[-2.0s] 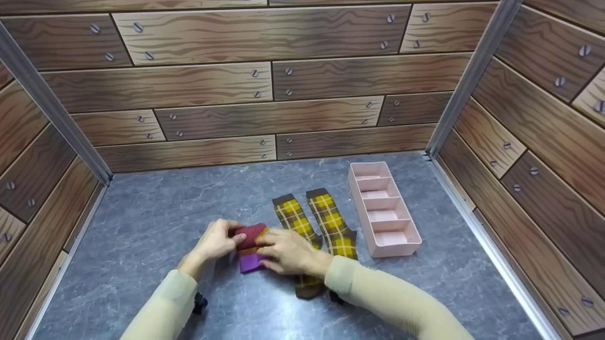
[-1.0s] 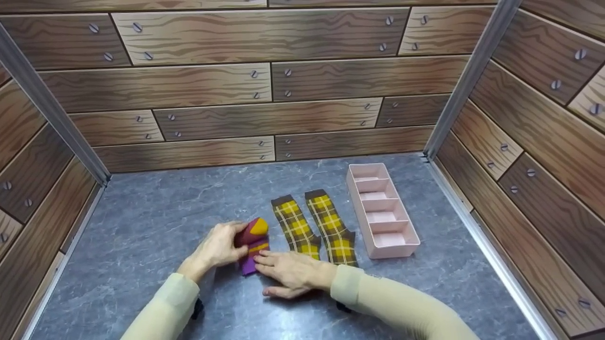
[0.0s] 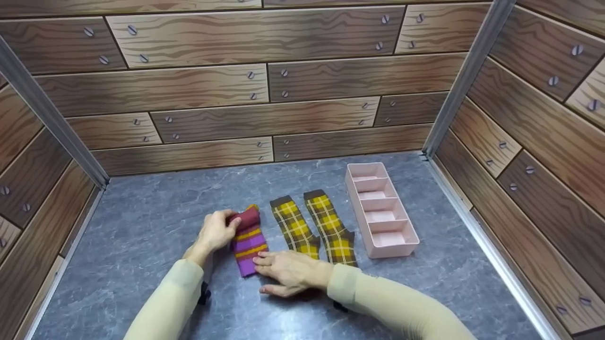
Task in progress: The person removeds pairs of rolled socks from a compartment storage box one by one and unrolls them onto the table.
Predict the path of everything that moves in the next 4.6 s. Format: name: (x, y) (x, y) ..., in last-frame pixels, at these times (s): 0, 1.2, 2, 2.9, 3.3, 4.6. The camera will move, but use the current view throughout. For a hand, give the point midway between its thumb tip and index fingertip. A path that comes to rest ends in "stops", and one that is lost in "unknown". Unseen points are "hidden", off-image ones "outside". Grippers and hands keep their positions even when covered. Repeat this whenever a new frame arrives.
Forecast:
left hand: (251, 220) (248, 210) (246, 204) (243, 195) (236, 193) (234, 209)
right hand: (267, 279) (267, 280) (267, 280) (267, 282) (277, 295) (273, 285)

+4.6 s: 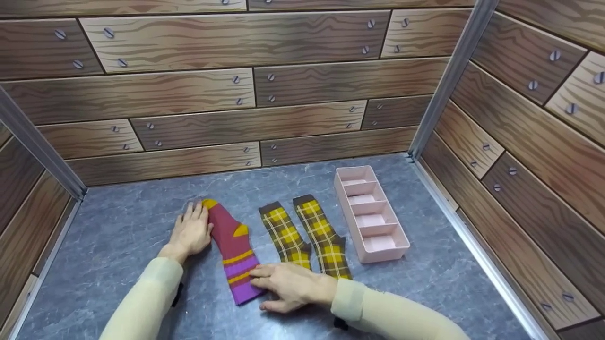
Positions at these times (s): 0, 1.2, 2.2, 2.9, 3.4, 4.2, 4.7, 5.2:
maroon sock with purple cuff: (233, 245) (225, 256) (223, 251) (215, 257) (208, 256) (199, 249) (203, 245) (210, 246)
left hand: (221, 218) (233, 234) (236, 276) (215, 280) (214, 280) (189, 251) (192, 235) (209, 229)
right hand: (264, 295) (244, 282) (236, 251) (243, 252) (244, 249) (246, 262) (249, 270) (250, 274)

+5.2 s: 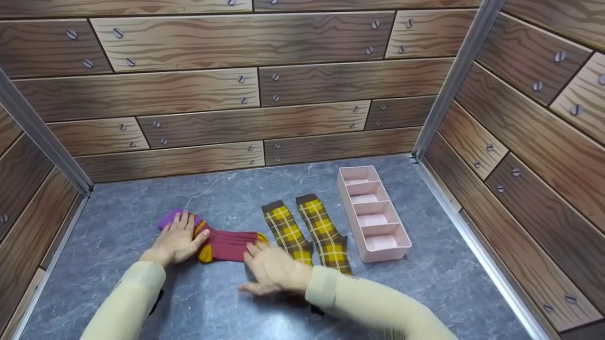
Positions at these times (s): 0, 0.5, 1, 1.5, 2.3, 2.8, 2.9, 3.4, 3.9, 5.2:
maroon sock with purple cuff: (214, 243) (217, 240) (232, 251) (234, 250) (234, 248) (234, 249) (234, 249) (233, 248) (233, 247) (210, 243)
left hand: (213, 226) (216, 228) (247, 223) (243, 209) (230, 204) (237, 205) (238, 206) (235, 207) (231, 206) (203, 196)
right hand: (252, 271) (250, 276) (246, 306) (258, 279) (268, 273) (265, 276) (265, 277) (263, 278) (262, 274) (242, 277)

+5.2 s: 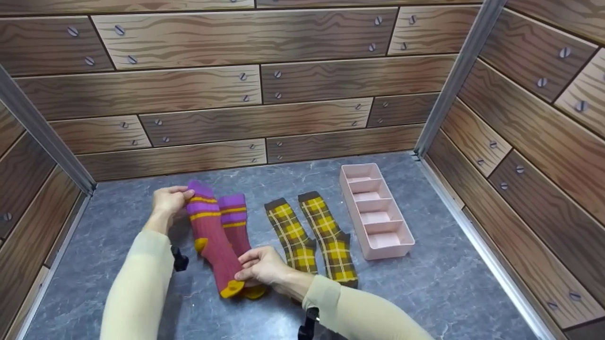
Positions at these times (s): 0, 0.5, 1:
maroon sock with purple cuff: (213, 241) (195, 256) (198, 257)
left hand: (205, 194) (193, 212) (196, 216)
right hand: (245, 275) (228, 294) (227, 298)

